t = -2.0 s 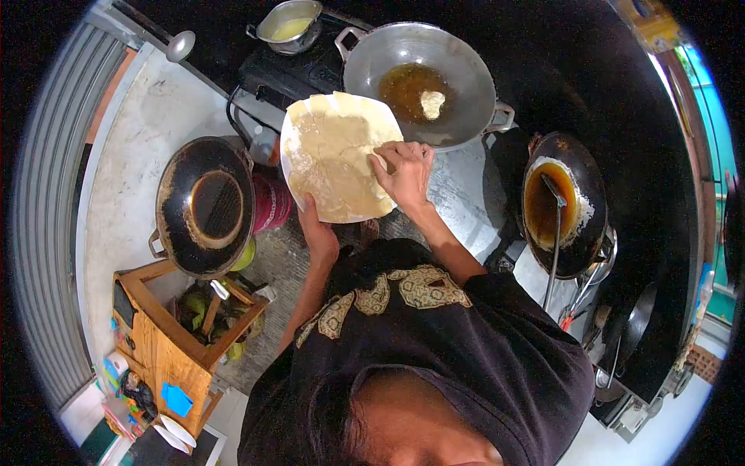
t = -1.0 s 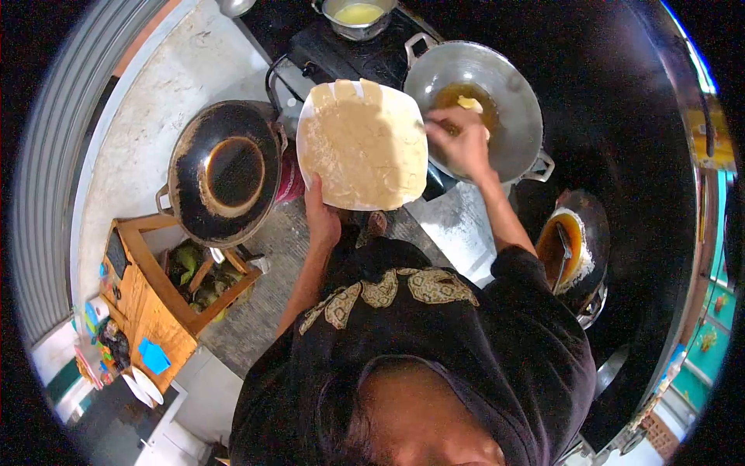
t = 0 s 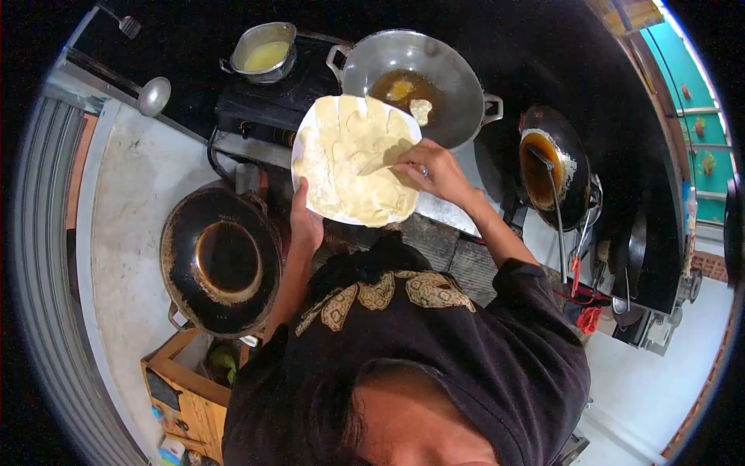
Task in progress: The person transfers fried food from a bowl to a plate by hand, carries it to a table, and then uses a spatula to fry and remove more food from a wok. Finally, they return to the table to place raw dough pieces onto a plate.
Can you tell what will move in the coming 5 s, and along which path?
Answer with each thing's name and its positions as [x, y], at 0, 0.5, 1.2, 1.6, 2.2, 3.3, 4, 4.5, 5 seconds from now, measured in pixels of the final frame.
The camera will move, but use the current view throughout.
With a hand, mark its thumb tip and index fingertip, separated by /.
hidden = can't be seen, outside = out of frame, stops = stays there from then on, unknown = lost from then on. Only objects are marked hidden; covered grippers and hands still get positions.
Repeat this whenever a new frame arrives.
white plate full of flat dough slices: [356, 161] [358, 174] [371, 166] [381, 143] [380, 131] [392, 144] [348, 187] [367, 166] [415, 128]
flat dough slice: [380, 165] [434, 95] [425, 92] stops
flat dough slice: hidden hidden hidden hidden hidden [432, 88] [397, 82] [407, 83] [407, 83]
left hand: [303, 179]/[314, 167] [308, 202]/[318, 194] [330, 208]/[333, 195] [332, 177]/[338, 165] [339, 171]/[338, 154] [360, 180]/[353, 167] [334, 240]/[331, 227] [349, 219]/[342, 207] [387, 177]/[378, 157]
right hand: [402, 172]/[402, 163] [437, 85]/[438, 89] [471, 71]/[474, 71] [451, 118]/[451, 107] [454, 124]/[455, 113] [443, 94]/[442, 92] [406, 69]/[408, 67] [446, 60]/[444, 57] [460, 113]/[464, 98]

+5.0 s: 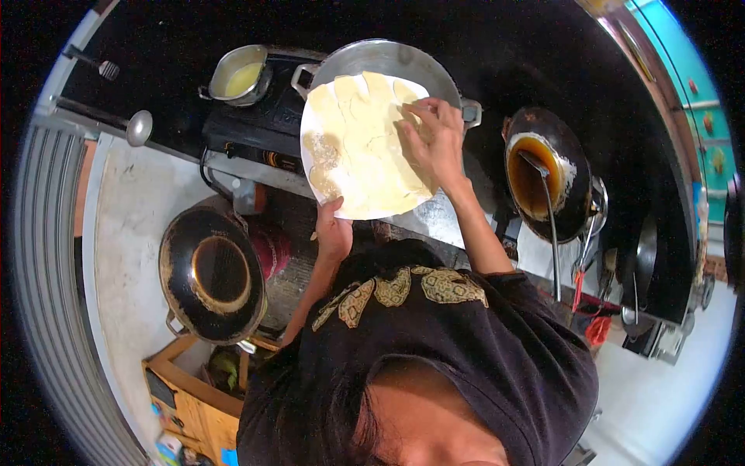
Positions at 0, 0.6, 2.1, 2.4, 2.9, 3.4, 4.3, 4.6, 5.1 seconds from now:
white plate full of flat dough slices: [368, 146] [376, 165] [364, 184] [319, 210] [305, 222] [311, 218] [305, 200] [338, 188] [343, 176]
flat dough slice: hidden [405, 111] [431, 113] [419, 138] [410, 140] [406, 135] [385, 141] stops
left hand: [337, 200]/[333, 178] [330, 213]/[332, 189] [332, 232]/[328, 218] [305, 265]/[302, 253] [297, 278]/[293, 264] [298, 274]/[292, 261] [282, 254]/[281, 239] [304, 242]/[301, 223] [312, 229]/[307, 206]
right hand: [408, 127]/[411, 109] [396, 122]/[400, 107] [435, 96]/[430, 97] [417, 119]/[410, 117] [406, 133]/[397, 122] [398, 129]/[389, 122] [385, 143]/[387, 132] [365, 127]/[363, 114] [376, 185]/[374, 163]

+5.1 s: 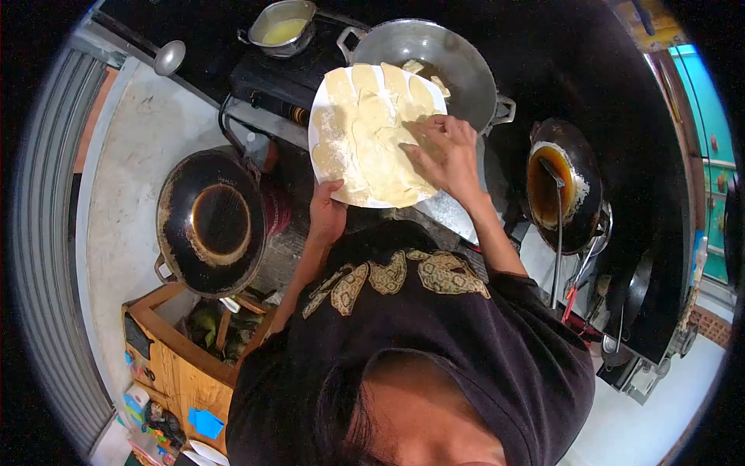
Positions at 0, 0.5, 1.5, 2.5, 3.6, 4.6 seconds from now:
white plate full of flat dough slices: [377, 136] [389, 139] [390, 144] [313, 164] [411, 106] [404, 105]
flat dough slice: hidden [392, 118] [429, 110] [427, 63] hidden hidden
left hand: [336, 183]/[333, 160] [344, 185]/[339, 157] [348, 186]/[347, 173] [299, 218]/[296, 208] [378, 159]/[375, 137] [381, 160]/[368, 136]
right hand: [414, 148]/[417, 126] [406, 147]/[393, 129] [449, 105]/[445, 104] [439, 45]/[442, 44] [487, 142]/[491, 132] [463, 137]/[468, 127]

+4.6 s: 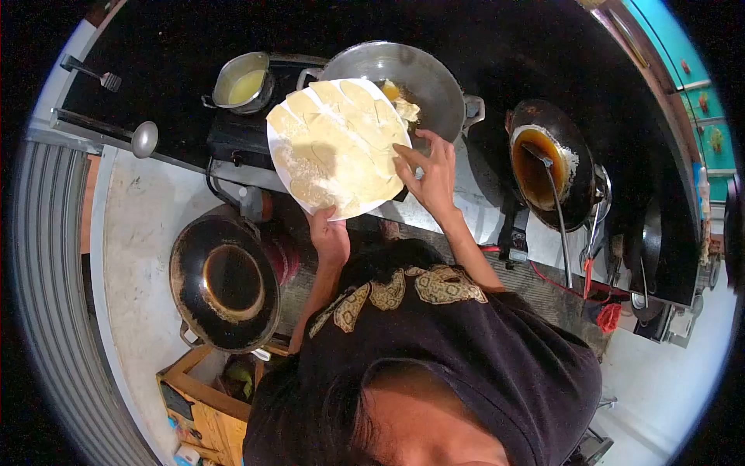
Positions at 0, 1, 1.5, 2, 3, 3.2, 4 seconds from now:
white plate full of flat dough slices: [339, 148] [329, 152] [333, 153] [334, 154] [284, 213] [284, 217] [290, 221]
small dough slice: hidden [387, 163] [389, 158] [389, 151] [388, 72] [399, 81] [398, 85]
left hand: [329, 208]/[316, 187] [331, 211]/[305, 192] [331, 210]/[301, 193] [333, 207]/[311, 192] [294, 267]/[284, 256] [295, 269]/[284, 260] [297, 275]/[288, 263]
right hand: [402, 162]/[405, 149] [399, 158]/[401, 153] [399, 151]/[394, 143] [393, 154]/[391, 141] [398, 67]/[396, 63] [407, 74]/[407, 73] [405, 80]/[396, 80]

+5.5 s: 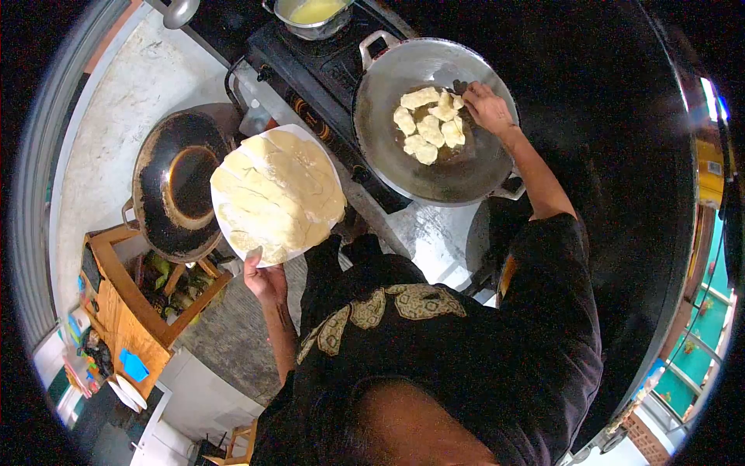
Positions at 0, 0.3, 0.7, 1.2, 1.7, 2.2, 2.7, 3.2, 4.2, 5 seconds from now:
white plate full of flat dough slices: [278, 195] [279, 194] [275, 195] [164, 288] [138, 340] stops
white plate with a few dough strips: [130, 391] [130, 391] [130, 391] [130, 391] [130, 391] [130, 391] [130, 391] [134, 394] [124, 380] [124, 357]
clear drinking glass with red print: hidden hidden hidden [83, 303] [83, 303] [83, 302] [96, 363] [121, 401] stops
left hand: [255, 254]/[253, 235] [255, 255]/[253, 235] [251, 260]/[254, 244] [163, 347]/[163, 325] [147, 370]/[148, 360] [138, 384]/[145, 377] [147, 412]/[150, 408] [146, 408]/[146, 404] [135, 399]/[133, 394] [131, 387]/[126, 384]
right hand: [469, 104]/[470, 99] [492, 125]/[493, 123] [466, 161]/[468, 160] [309, 253]/[312, 252] [141, 330]/[135, 321] [87, 310]/[75, 288] [99, 366]/[92, 359] [129, 405]/[120, 400] [117, 363]/[118, 352] [118, 339]/[118, 333]

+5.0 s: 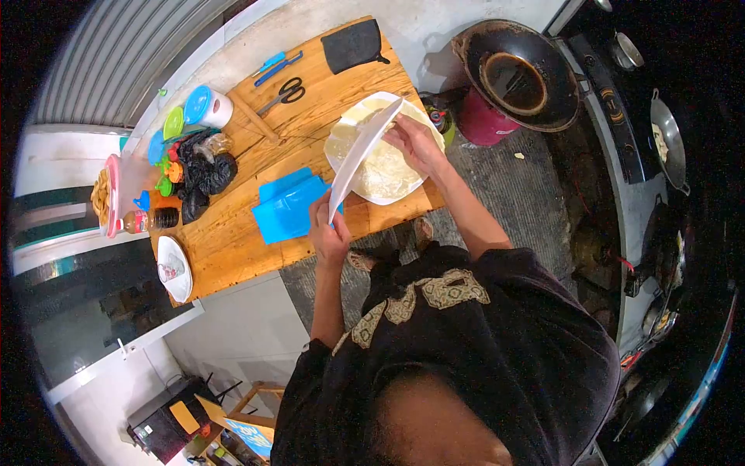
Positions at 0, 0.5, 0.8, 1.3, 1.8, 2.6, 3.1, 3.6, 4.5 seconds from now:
white plate with a few dough strips: [362, 155] [366, 154] [363, 156] [369, 168] [355, 165] [321, 166] [284, 208] [186, 286] [175, 284]
left hand: [333, 209]/[330, 195] [340, 209]/[336, 193] [336, 213]/[333, 202] [330, 219]/[326, 207] [324, 215]/[321, 204] [299, 214]/[287, 203] [265, 258]/[255, 249] [190, 323]/[183, 320] [184, 320]/[180, 316]
right hand: [398, 117]/[388, 116] [398, 129]/[400, 124] [401, 133]/[404, 130] [395, 131]/[396, 121] [396, 125]/[394, 120] [380, 126]/[381, 122] [305, 156]/[304, 148] [185, 250]/[183, 246] [169, 264]/[168, 251]

